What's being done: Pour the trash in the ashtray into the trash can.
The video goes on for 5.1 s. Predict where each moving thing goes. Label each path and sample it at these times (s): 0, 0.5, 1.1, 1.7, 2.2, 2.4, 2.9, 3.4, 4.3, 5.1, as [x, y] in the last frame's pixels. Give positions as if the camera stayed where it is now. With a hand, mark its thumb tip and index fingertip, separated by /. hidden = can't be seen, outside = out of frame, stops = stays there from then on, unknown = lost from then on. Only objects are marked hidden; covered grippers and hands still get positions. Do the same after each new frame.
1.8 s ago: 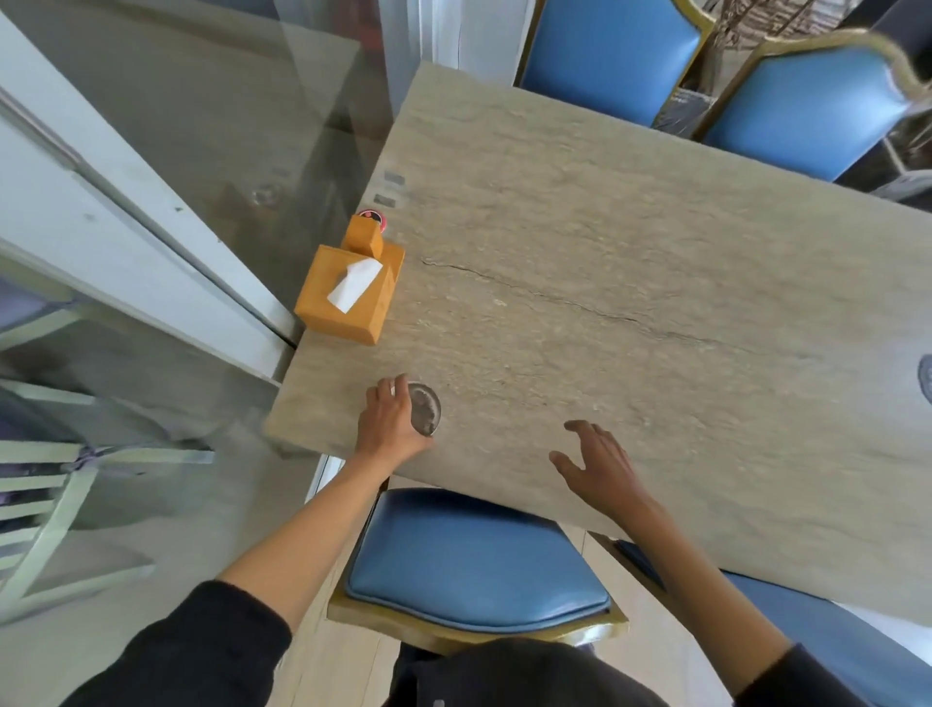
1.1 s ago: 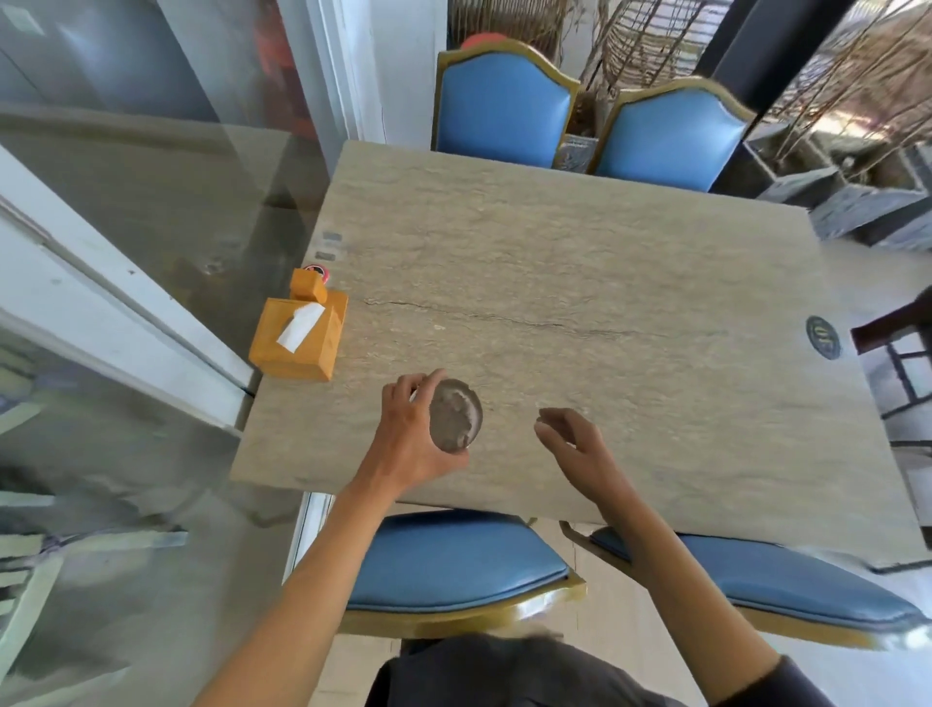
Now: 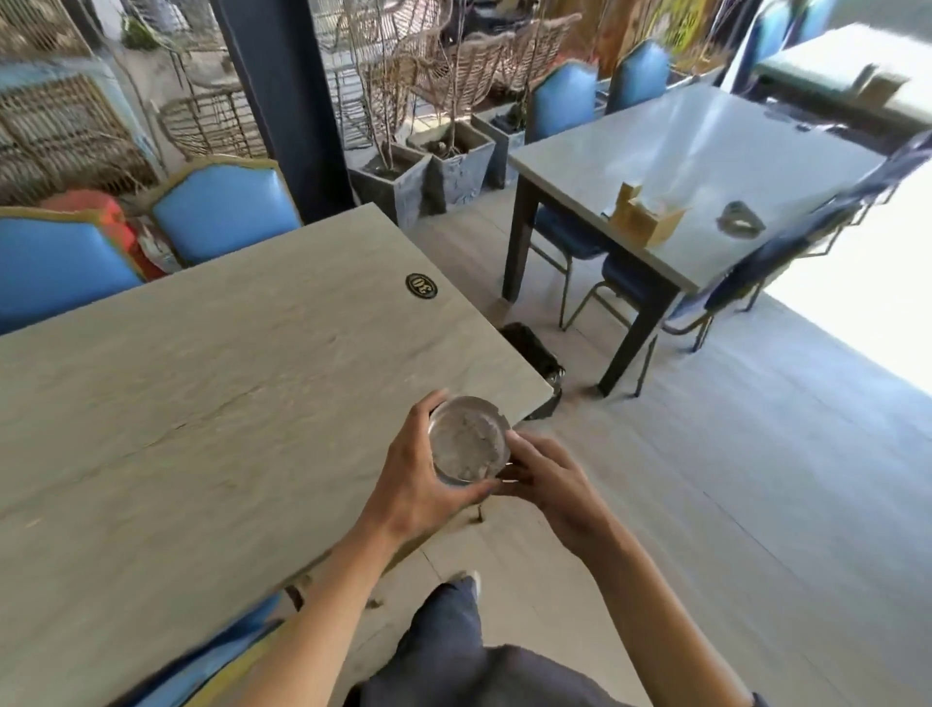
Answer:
round metal ashtray: [469, 440] [551, 349] [614, 285] [643, 253] [579, 269] [563, 282] [538, 323] [526, 343] stops
left hand: [502, 487]/[448, 392] [567, 384]/[534, 322] [626, 301]/[593, 262] [596, 277]/[583, 276] [544, 318]/[542, 323] [539, 353]/[544, 351] [527, 394]/[530, 409] [519, 391]/[520, 398] stops
right hand: [510, 431]/[483, 447] [585, 334]/[550, 347] [627, 266]/[589, 288] [650, 235]/[624, 254] [583, 254]/[564, 273] [566, 270]/[550, 286] [536, 313]/[528, 325] [518, 334]/[518, 347] [514, 339]/[513, 344] [512, 342]/[512, 342]

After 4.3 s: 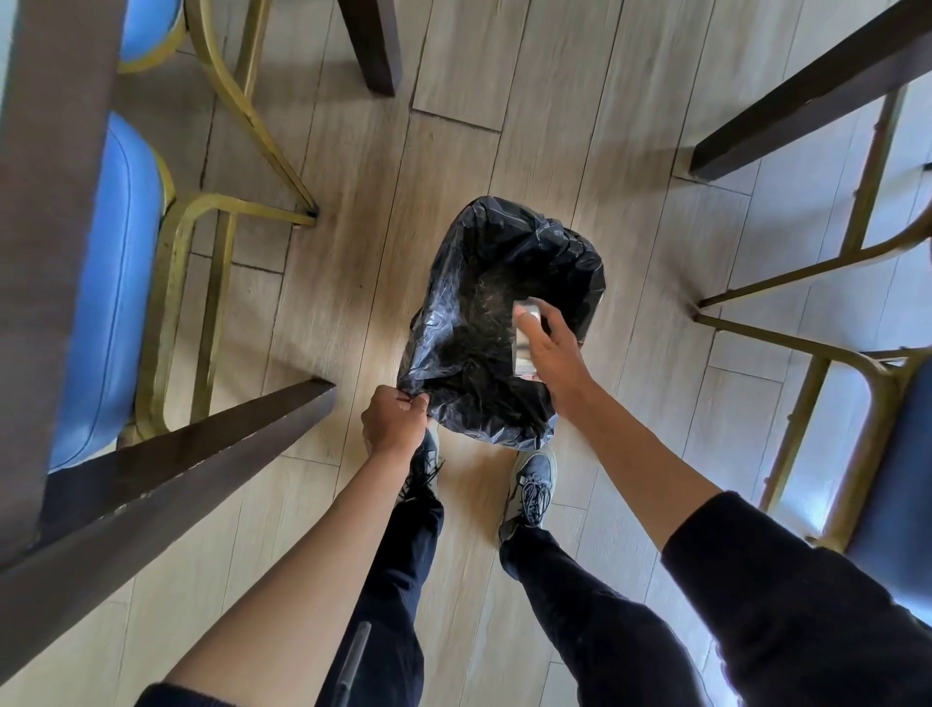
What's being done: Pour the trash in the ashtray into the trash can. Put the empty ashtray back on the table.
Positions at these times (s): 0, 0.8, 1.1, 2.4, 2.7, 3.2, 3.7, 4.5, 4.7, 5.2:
round metal ashtray: [527, 340] [529, 329] [513, 329] [514, 335] [520, 335] [518, 328] [525, 326] [787, 442] hidden hidden
left hand: [426, 395]/[412, 401] [423, 396]/[412, 402] [425, 396]/[414, 402] [426, 396]/[417, 403] [421, 399]/[414, 405] [421, 397]/[412, 402] [424, 395]/[422, 401] [652, 679]/[580, 544] unknown
right hand: [516, 308]/[522, 302] [508, 309]/[529, 295] [493, 314]/[520, 294] [491, 378]/[522, 309] [507, 380]/[521, 305] [507, 375]/[525, 299] [496, 362]/[533, 300] outside/[756, 364] unknown

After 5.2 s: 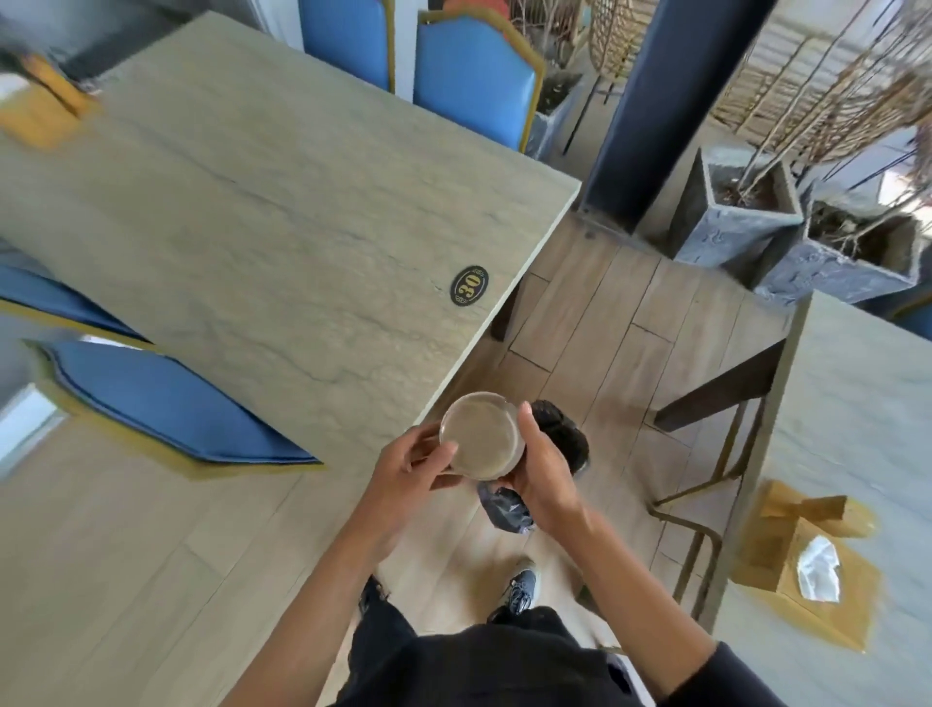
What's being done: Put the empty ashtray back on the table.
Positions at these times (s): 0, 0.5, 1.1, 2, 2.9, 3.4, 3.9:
round metal ashtray: [481, 436] [254, 461] [85, 378] [156, 252] [245, 201] [262, 184] [257, 178]
left hand: [453, 444]/[452, 426] [211, 466]/[221, 446] [37, 389]/[55, 378] [125, 249]/[136, 249] [222, 199]/[234, 199] [239, 184]/[252, 188] [240, 176]/[246, 178]
right hand: [520, 402]/[476, 418] [292, 433]/[272, 448] [162, 353]/[149, 366] [207, 341]/[246, 297] [213, 335]/[250, 289] stops

